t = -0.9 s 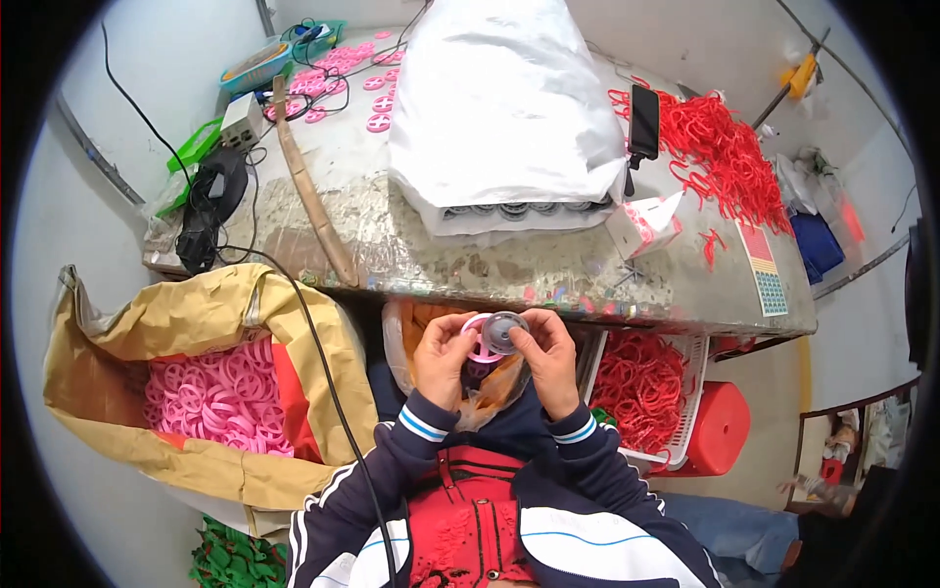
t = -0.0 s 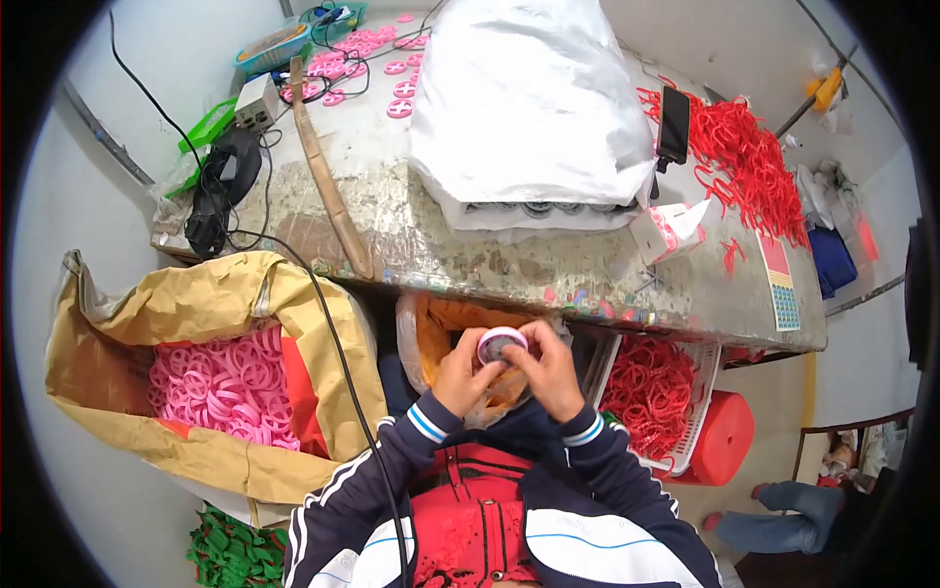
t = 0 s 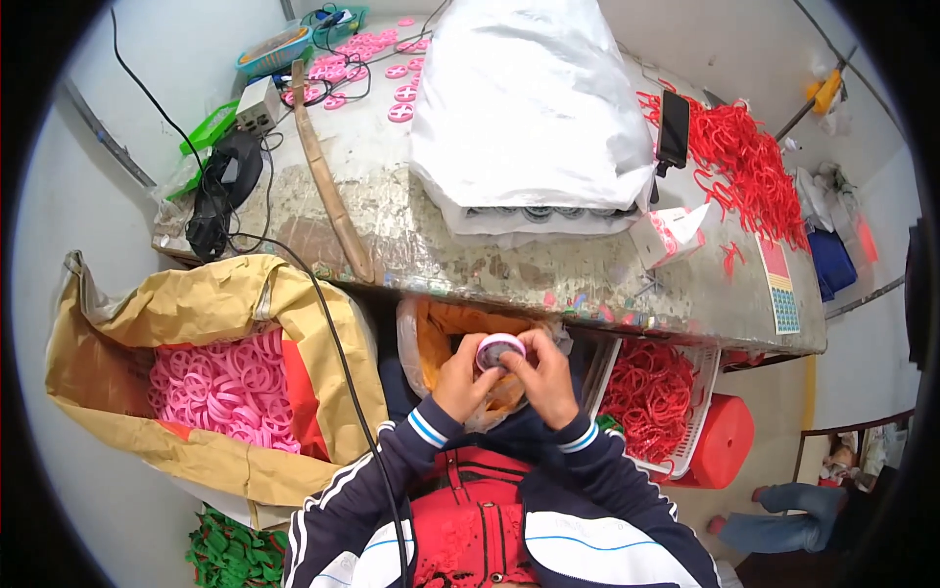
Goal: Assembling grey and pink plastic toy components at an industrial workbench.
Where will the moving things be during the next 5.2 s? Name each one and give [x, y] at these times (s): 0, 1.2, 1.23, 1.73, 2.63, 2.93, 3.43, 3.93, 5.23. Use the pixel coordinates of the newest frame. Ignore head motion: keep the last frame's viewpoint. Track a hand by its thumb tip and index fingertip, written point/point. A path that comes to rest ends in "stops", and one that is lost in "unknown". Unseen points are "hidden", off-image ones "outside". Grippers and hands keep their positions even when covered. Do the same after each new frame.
pink plastic wheel: hidden hidden hidden [402, 525] [499, 370] [484, 349] hidden hidden hidden
grey plastic disc: hidden hidden hidden [569, 325] [501, 370] [484, 352] hidden hidden hidden
left hand: [499, 366]/[494, 340] [282, 406]/[280, 401] [278, 408]/[276, 402] [388, 527]/[397, 515] [481, 366]/[481, 340] [473, 356]/[476, 333] [305, 454]/[327, 438] [283, 409]/[273, 398] [430, 407]/[428, 402]
right hand: [507, 354]/[515, 347] [542, 214]/[555, 207] [548, 217]/[560, 212] [585, 323]/[578, 323] [514, 370]/[516, 341] [492, 350]/[495, 335] [525, 283]/[529, 269] [519, 219]/[511, 199] [519, 306]/[521, 288]

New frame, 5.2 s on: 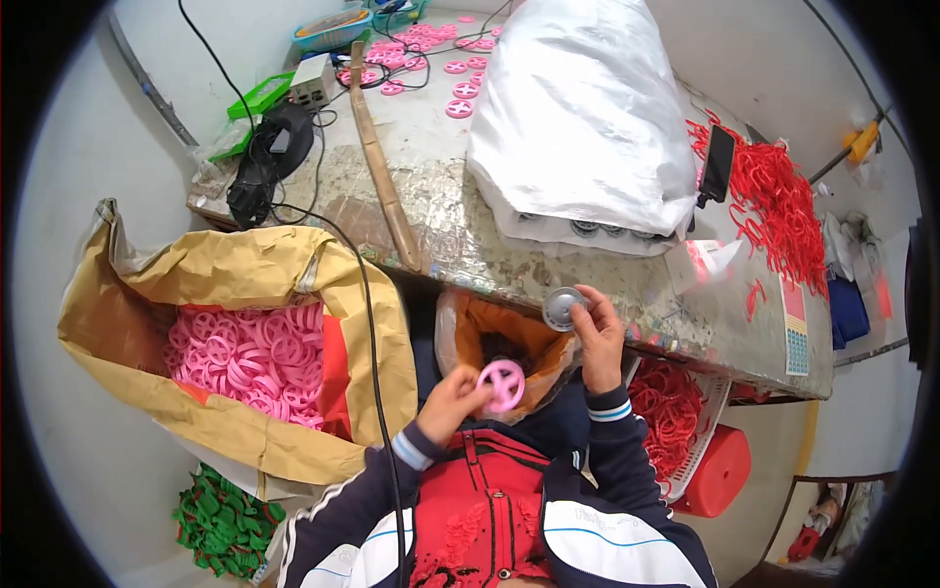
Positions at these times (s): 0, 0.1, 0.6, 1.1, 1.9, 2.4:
pink plastic wheel: [501, 385] [524, 352] [550, 335] [521, 361] hidden hidden
grey plastic disc: [564, 309] [557, 325] [550, 338] [521, 361] hidden hidden
grey plastic disc: hidden hidden hidden hidden [540, 217] [546, 310]
left hand: [486, 391]/[482, 387] [512, 360]/[508, 356] [538, 343]/[536, 325] [506, 401]/[500, 361] [304, 372]/[300, 365] [416, 434]/[421, 430]
right hand: [576, 308]/[578, 291] [571, 323]/[572, 304] [560, 336]/[557, 329] [529, 355]/[530, 348] [545, 223]/[552, 211] [558, 307]/[560, 289]

